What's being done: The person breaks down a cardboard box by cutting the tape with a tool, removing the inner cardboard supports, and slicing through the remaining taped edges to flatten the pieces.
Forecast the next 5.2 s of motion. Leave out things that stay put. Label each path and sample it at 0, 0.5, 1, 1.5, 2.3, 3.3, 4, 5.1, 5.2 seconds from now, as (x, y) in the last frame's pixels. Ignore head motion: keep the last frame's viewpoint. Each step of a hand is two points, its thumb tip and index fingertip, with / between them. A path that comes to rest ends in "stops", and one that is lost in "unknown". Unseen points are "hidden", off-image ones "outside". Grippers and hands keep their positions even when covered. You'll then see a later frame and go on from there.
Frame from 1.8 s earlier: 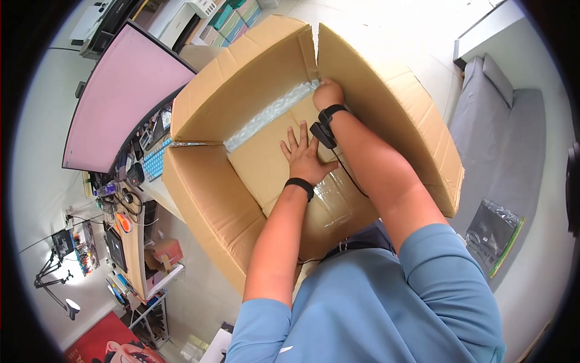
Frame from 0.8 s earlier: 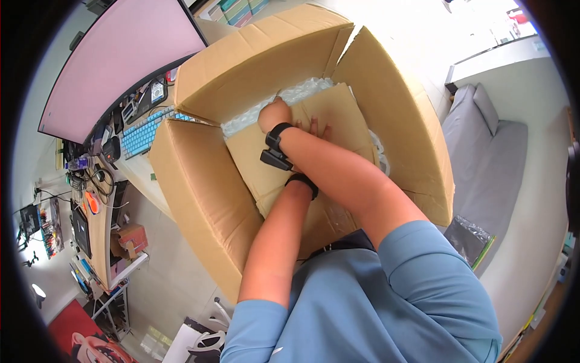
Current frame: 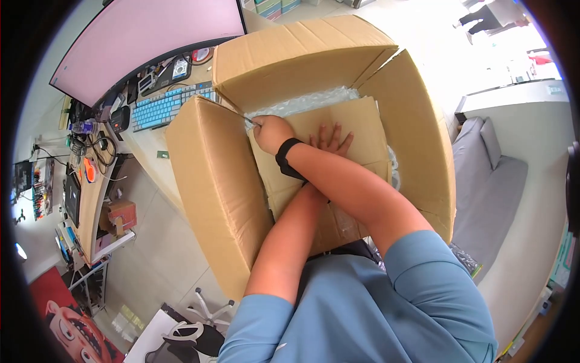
large cardboard box: (313, 163) (314, 162) (320, 165) (319, 172) (316, 182) (341, 200) (368, 183) (330, 187) (326, 188)
slim metal utility knife: (252, 121) (309, 102) (354, 10) (327, 89) (320, 104) (409, 250) (444, 172) (302, 253) (302, 257)
cardboard flap with white label: (195, 200) (195, 200) (195, 200) (195, 200) (195, 200) (195, 200) (229, 229) (205, 218) (205, 218)
right hand: (256, 125)/(254, 121) (313, 105)/(310, 104) (362, 26)/(368, 43) (328, 106)/(340, 98) (327, 131)/(332, 108) (399, 266)/(400, 265) (447, 190)/(436, 182) (306, 251)/(312, 249) (307, 253)/(311, 253)

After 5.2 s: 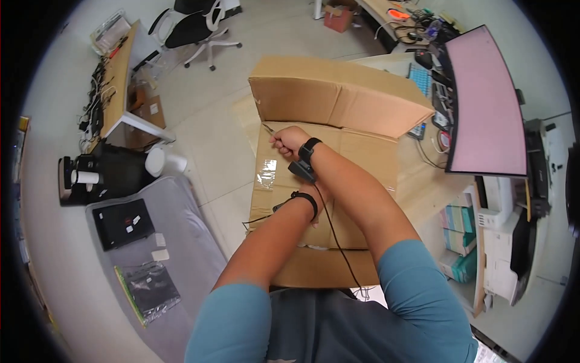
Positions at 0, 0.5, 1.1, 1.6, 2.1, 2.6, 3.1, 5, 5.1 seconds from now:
large cardboard box: (324, 177) (326, 179) (331, 183) (335, 187) (344, 185) (355, 184) (333, 211) (304, 232) (304, 235)
slim metal utility knife: (270, 132) (266, 126) (299, 127) (344, 133) (422, 160) (393, 75) (357, 164) (354, 205) (356, 206)
cardboard flap with white label: (340, 75) (340, 75) (340, 75) (340, 75) (340, 75) (332, 72) (324, 150) (325, 170) (327, 172)
left hand: (311, 221)/(337, 177) (313, 227)/(338, 189) (315, 225)/(341, 185) (314, 224)/(346, 184) (317, 225)/(346, 184) (315, 225)/(346, 182) (332, 227)/(337, 198) (181, 225)/(180, 218) (191, 247)/(187, 240)
right hand: (271, 137)/(269, 141) (266, 136)/(263, 138) (301, 133)/(299, 136) (348, 139)/(344, 141) (422, 162)/(419, 162) (393, 81)/(395, 86) (357, 188)/(369, 169) (344, 231)/(364, 213) (345, 233)/(365, 213)

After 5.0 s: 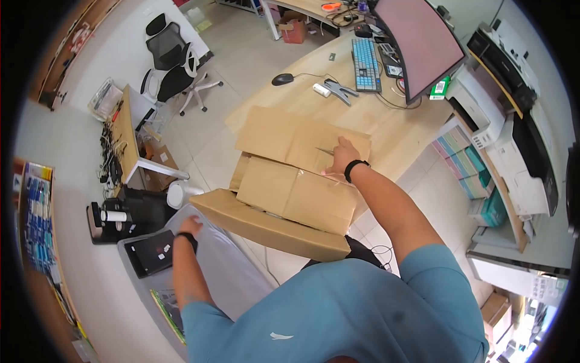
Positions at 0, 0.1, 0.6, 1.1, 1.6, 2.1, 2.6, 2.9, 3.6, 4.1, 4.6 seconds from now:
large cardboard box: (292, 186) (292, 188) (285, 188) (288, 166) (304, 144) (299, 146) (299, 145) (296, 150) (292, 160) (296, 174) (301, 179)
slim metal utility knife: (325, 151) (326, 150) (327, 150) (315, 150) (303, 151) (278, 102) (276, 100) (276, 103) (287, 128) (311, 171) (358, 231)
cardboard flap with white label: (302, 141) (303, 141) (303, 137) (300, 130) (274, 155) (278, 157) (283, 154) (286, 152) (288, 145) (285, 138) (285, 139)
left hand: (199, 221)/(198, 217) (208, 232)/(205, 229) (246, 194)/(237, 191) (254, 171)/(246, 161) (305, 185)/(293, 182) (308, 187)/(294, 191) (312, 186)/(299, 186) (316, 187)/(304, 184) (315, 185)/(304, 179) (311, 187)/(299, 180) (305, 188)/(296, 183)
right hand: (325, 174)/(339, 156) (324, 175)/(339, 156) (323, 177)/(340, 155) (338, 176)/(343, 167) (302, 143)/(303, 157) (282, 106)/(283, 111) (280, 104)/(281, 107) (278, 107)/(281, 110) (290, 132)/(293, 133) (313, 177)/(316, 177) (359, 226)/(362, 228)

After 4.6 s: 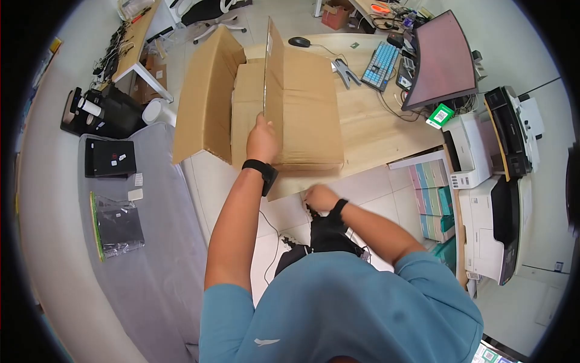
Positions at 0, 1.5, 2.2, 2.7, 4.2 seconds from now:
large cardboard box: (270, 113) (285, 98) (279, 106) (268, 112) (258, 107)
slim metal utility knife: (304, 198) (345, 98) (294, 96) stops
cardboard flap with white label: (274, 82) (266, 88) (247, 96) (152, 238) (154, 238)
left hand: (269, 122)/(264, 117) (269, 127)/(253, 120) (240, 129)/(225, 121) (177, 289)/(170, 282) (260, 165)/(258, 150)
right hand: (307, 193)/(309, 197) (341, 108)/(342, 111) (292, 118)/(295, 104) (292, 117)/(294, 99) (290, 118)/(296, 106)

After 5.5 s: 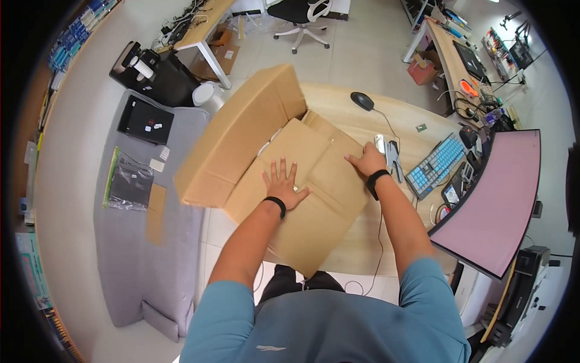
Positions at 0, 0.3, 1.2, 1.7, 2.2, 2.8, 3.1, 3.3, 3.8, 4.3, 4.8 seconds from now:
large cardboard box: (283, 177) (300, 194) (302, 200) stops
slim metal utility knife: (375, 158) (390, 207) (383, 170) (377, 151) (382, 171) (250, 168) (251, 171) (250, 171) (252, 168) (279, 162) (334, 162)
left hand: (310, 191)/(293, 163) (308, 214)/(313, 181) (307, 224)/(323, 188) (307, 224)/(322, 188) (307, 222)/(322, 187) (327, 201)/(326, 187) (329, 201)/(329, 188) (328, 203)/(328, 191) (312, 210)/(314, 200) (308, 219)/(313, 199) (308, 219)/(315, 191)
right hand: (346, 158)/(366, 155) (359, 211)/(379, 214) (350, 170)/(372, 169) (364, 156)/(376, 156) (377, 179)/(378, 183) (249, 172)/(251, 176) (249, 178)/(248, 182) (246, 176)/(246, 181) (253, 174)/(252, 176) (282, 169)/(280, 172) (339, 169)/(336, 171)

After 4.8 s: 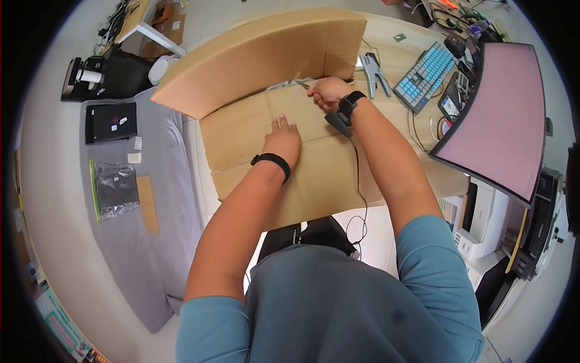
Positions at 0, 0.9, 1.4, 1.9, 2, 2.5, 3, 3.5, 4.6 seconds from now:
large cardboard box: (276, 136) (290, 132) (278, 134) (275, 146) (272, 143) (280, 159) (283, 158) (286, 148) (284, 190)
slim metal utility knife: (304, 86) (386, 118) hidden hidden hidden (402, 137) stops
left hand: (289, 157)/(289, 122) (287, 160)/(290, 124) (287, 158)/(290, 123) (289, 144)/(291, 123) (288, 141)/(291, 127) (249, 212)/(234, 185) (253, 192)/(222, 158) (237, 156)/(227, 111) (232, 189)/(239, 181)
right hand: (311, 92)/(308, 94) (390, 123)/(385, 126) (352, 35)/(356, 18) (273, 80)/(284, 71) (282, 102)/(287, 83) (307, 158)/(305, 133) (315, 123)/(316, 91) (352, 133)/(364, 99) (262, 270)/(255, 239)

